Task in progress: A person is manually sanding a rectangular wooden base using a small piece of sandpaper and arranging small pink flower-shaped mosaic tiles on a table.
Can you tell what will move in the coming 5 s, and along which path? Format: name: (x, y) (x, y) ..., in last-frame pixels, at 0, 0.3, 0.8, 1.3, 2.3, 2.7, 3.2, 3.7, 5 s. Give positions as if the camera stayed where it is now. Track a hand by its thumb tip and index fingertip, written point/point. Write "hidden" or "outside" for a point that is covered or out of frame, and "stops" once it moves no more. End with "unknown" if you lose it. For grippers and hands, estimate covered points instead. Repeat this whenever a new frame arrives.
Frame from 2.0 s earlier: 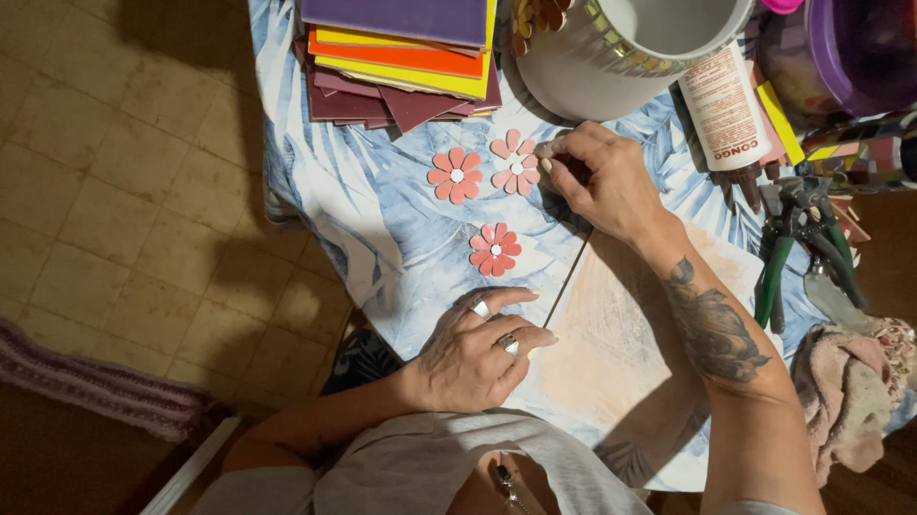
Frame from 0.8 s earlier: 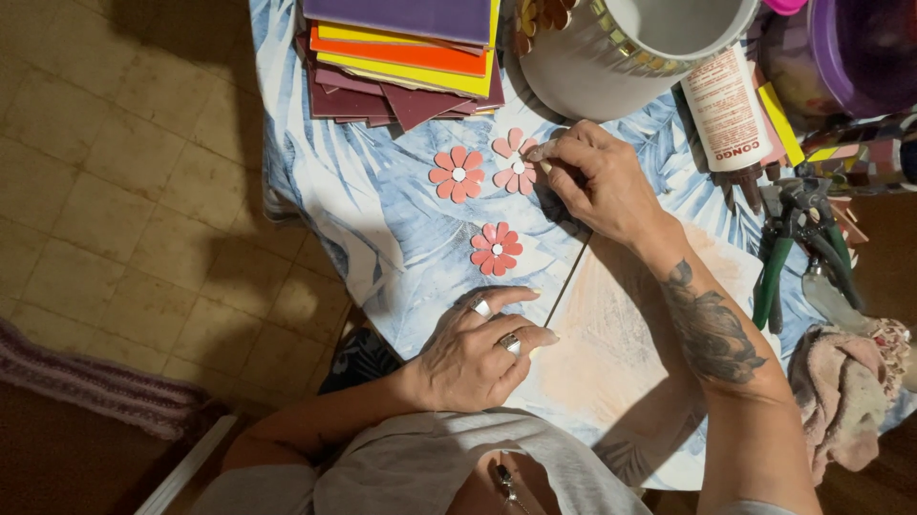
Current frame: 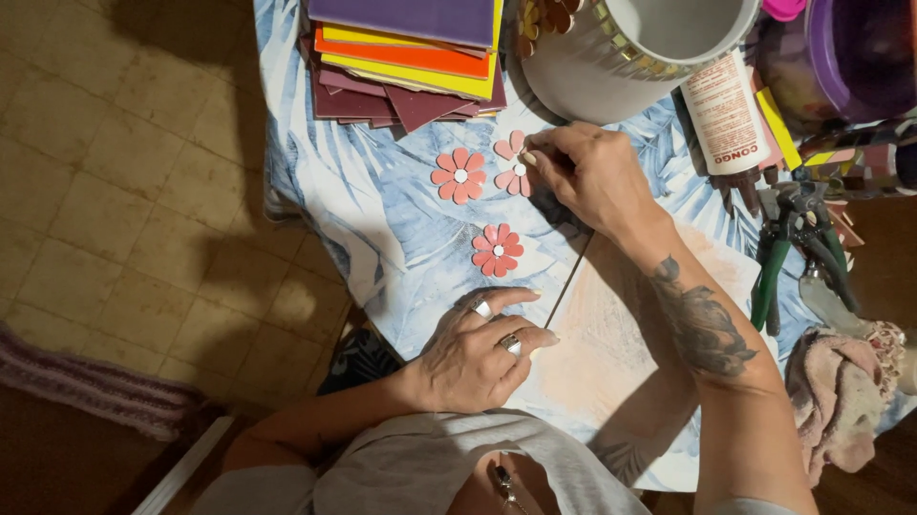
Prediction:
small pink petal-shaped mosaic tile: (526, 149) (527, 148) (603, 204) (638, 396) (639, 431) hidden hidden hidden hidden
left hand: (525, 345)/(547, 338) (527, 346)/(547, 339) (534, 358)/(554, 358) (613, 419)/(647, 411) (638, 445)/(650, 429) (585, 420)/(607, 376) stops
right hand: (533, 153)/(533, 142) (533, 149)/(536, 139) (609, 210)/(625, 202) (638, 396)/(645, 386) (648, 430)/(631, 442) (649, 405)/(658, 411) (636, 387)/(641, 386) (641, 427)/(639, 419) (639, 420)/(645, 417)

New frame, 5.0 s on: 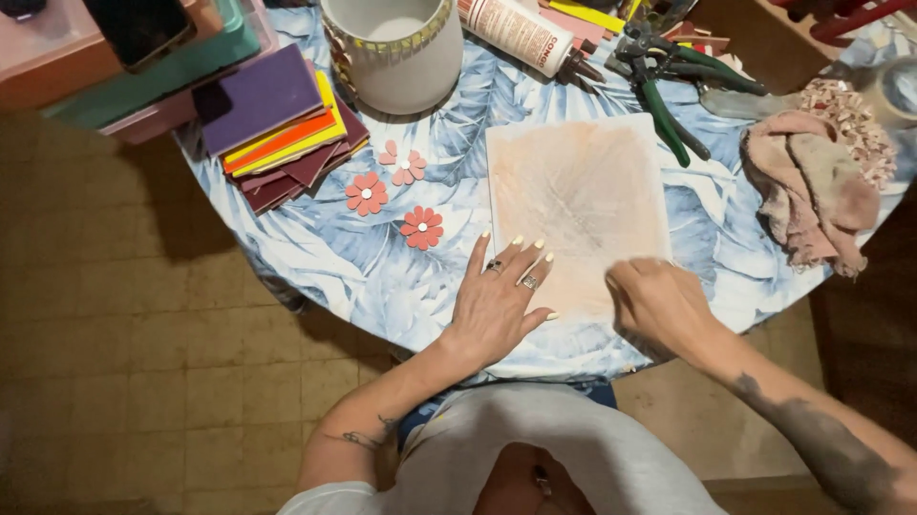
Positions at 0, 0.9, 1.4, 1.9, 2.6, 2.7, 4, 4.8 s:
small pink petal-shaped mosaic tile: hidden hidden (612, 261) (597, 267) (585, 267) (582, 271) hidden hidden
left hand: (553, 312)/(547, 263) (564, 298)/(552, 250) (586, 283)/(583, 251) (586, 277)/(587, 263) (586, 283)/(585, 255) (583, 286)/(583, 256) (564, 358)/(563, 291) (565, 366)/(563, 292)
right hand: (614, 291)/(622, 287) (633, 253)/(635, 265) (616, 253)/(615, 275) (607, 262)/(607, 296) (588, 268)/(587, 292) (585, 274)/(590, 295) (549, 223)/(563, 218) (520, 168)/(534, 177)

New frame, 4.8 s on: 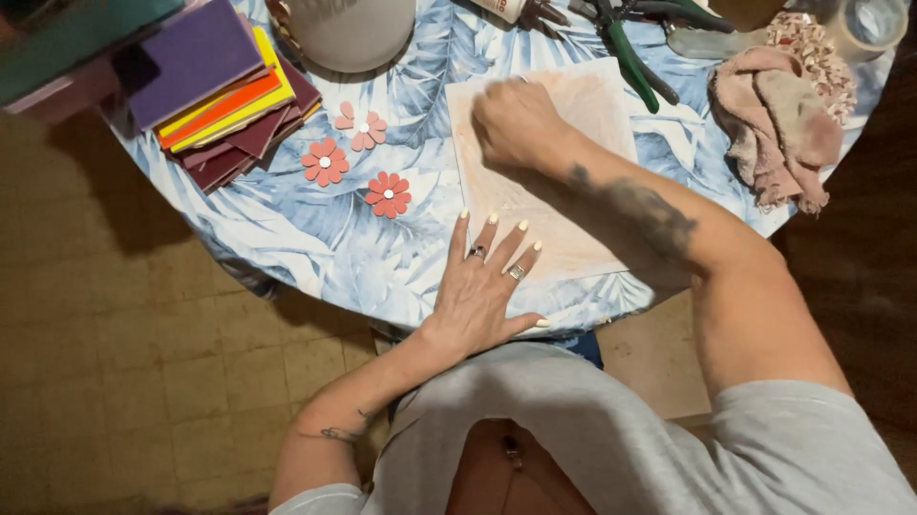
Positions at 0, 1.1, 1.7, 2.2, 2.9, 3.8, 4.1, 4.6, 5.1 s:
small pink petal-shaped mosaic tile: hidden hidden (564, 215) (568, 223) hidden (576, 214) (554, 219) (552, 232) (542, 234)
left hand: (545, 321)/(538, 247) (547, 305)/(534, 241) (545, 227)/(557, 190) (554, 235)/(555, 222) (544, 300)/(537, 250) (532, 298)/(527, 252) (548, 244)/(535, 220) (549, 242)/(540, 231) (539, 243)/(532, 223)
right hand: (484, 120)/(499, 129) (643, 253)/(639, 240) (574, 217)/(581, 239) (577, 217)/(587, 238) (577, 249)/(584, 244) (582, 203)/(583, 223) (557, 208)/(565, 231) (555, 217)/(562, 240) (545, 228)/(557, 249)

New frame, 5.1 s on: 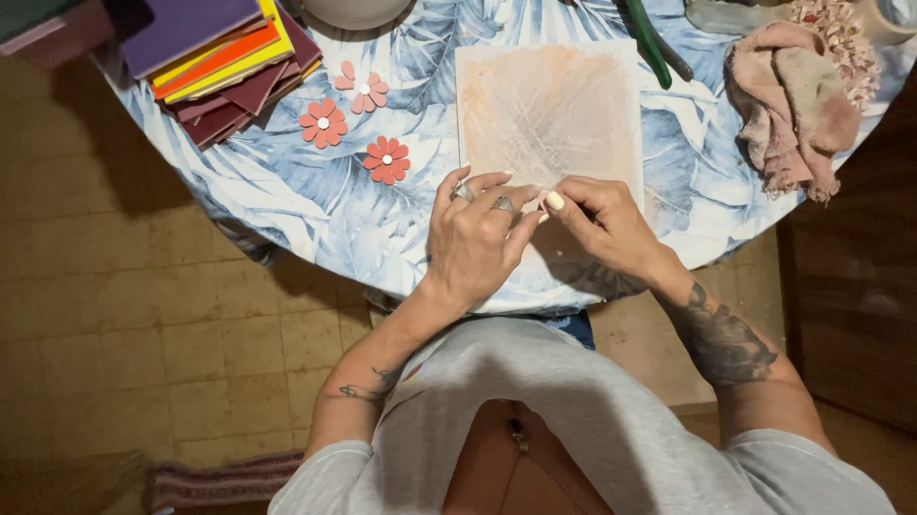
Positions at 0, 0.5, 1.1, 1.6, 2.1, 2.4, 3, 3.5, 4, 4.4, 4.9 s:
small pink petal-shaped mosaic tile: (545, 205) hidden hidden hidden hidden hidden hidden hidden hidden hidden (557, 181)
left hand: (540, 214)/(535, 193) (515, 275)/(513, 226) (516, 286)/(515, 222) (518, 290)/(513, 223) (673, 296)/(706, 309) (636, 306)/(692, 288) (555, 283)/(557, 231) (534, 292)/(538, 237) (527, 298)/(535, 240) (528, 297)/(535, 242) (530, 204)/(533, 157)
right hand: (547, 198)/(558, 221) (556, 214)/(569, 216) (598, 240)/(606, 243) (520, 185)/(533, 185) (615, 162)/(635, 184) (616, 168)/(625, 178) (600, 216)/(611, 217) (489, 87)/(496, 98) (531, 188)/(540, 184) (525, 188)/(536, 185) (568, 184)/(573, 196)

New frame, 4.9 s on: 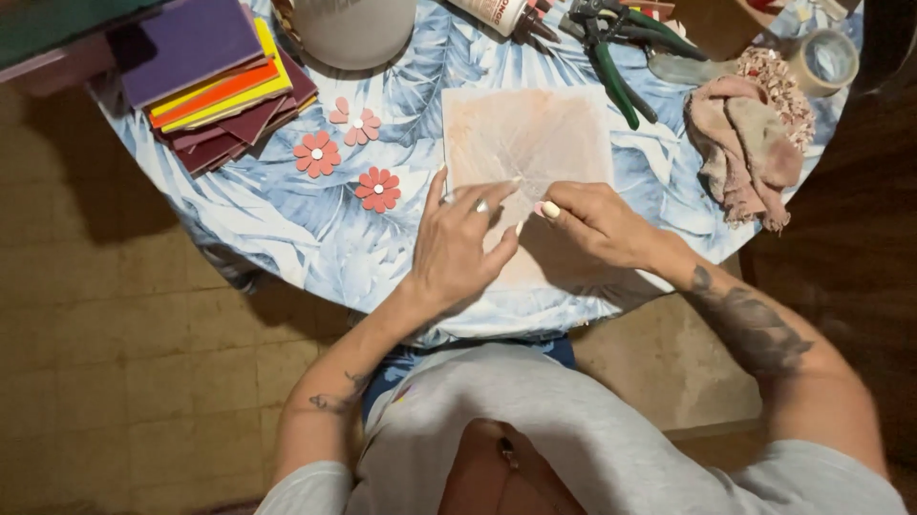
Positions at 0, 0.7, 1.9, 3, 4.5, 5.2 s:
small pink petal-shaped mosaic tile: (537, 209) (532, 218) hidden (539, 216) hidden (537, 239)
left hand: (513, 230)/(516, 187) (527, 229)/(525, 216) (517, 301)/(507, 237) (521, 241)/(519, 203) (515, 296)/(505, 232) (524, 251)/(532, 219)
right hand: (548, 211)/(553, 223) (540, 215)/(549, 238) (563, 244)/(577, 243) (545, 210)/(548, 236) (474, 147)/(481, 151) (538, 232)/(540, 252)

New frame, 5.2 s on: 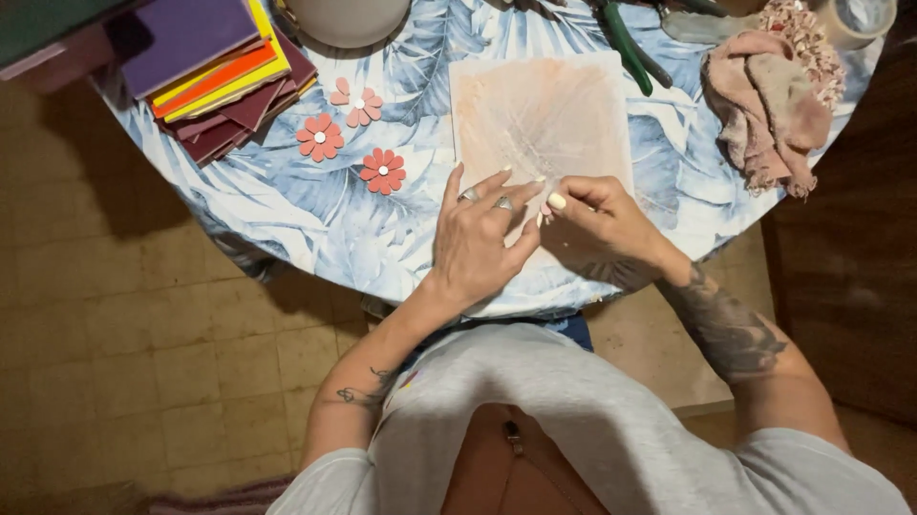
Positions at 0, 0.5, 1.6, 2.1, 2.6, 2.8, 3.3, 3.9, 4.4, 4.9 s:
small pink petal-shaped mosaic tile: (546, 209) (544, 200) hidden hidden (570, 197) (560, 203) (552, 206) hidden hidden (535, 192)
left hand: (533, 222)/(541, 188) (537, 216)/(538, 196) (518, 254)/(512, 207) (516, 253)/(512, 206) (523, 235)/(512, 191) (535, 219)/(534, 179) (542, 220)/(550, 195) (521, 253)/(513, 210) (522, 256)/(511, 211) (537, 220)/(533, 178)
right hand: (547, 201)/(550, 222) (543, 196)/(557, 218) (597, 228)/(607, 225) (498, 168)/(515, 168) (579, 192)/(581, 208) (558, 192)/(562, 216) (551, 205)/(563, 221) (572, 216)/(589, 214) (529, 202)/(546, 199) (537, 192)/(533, 215)

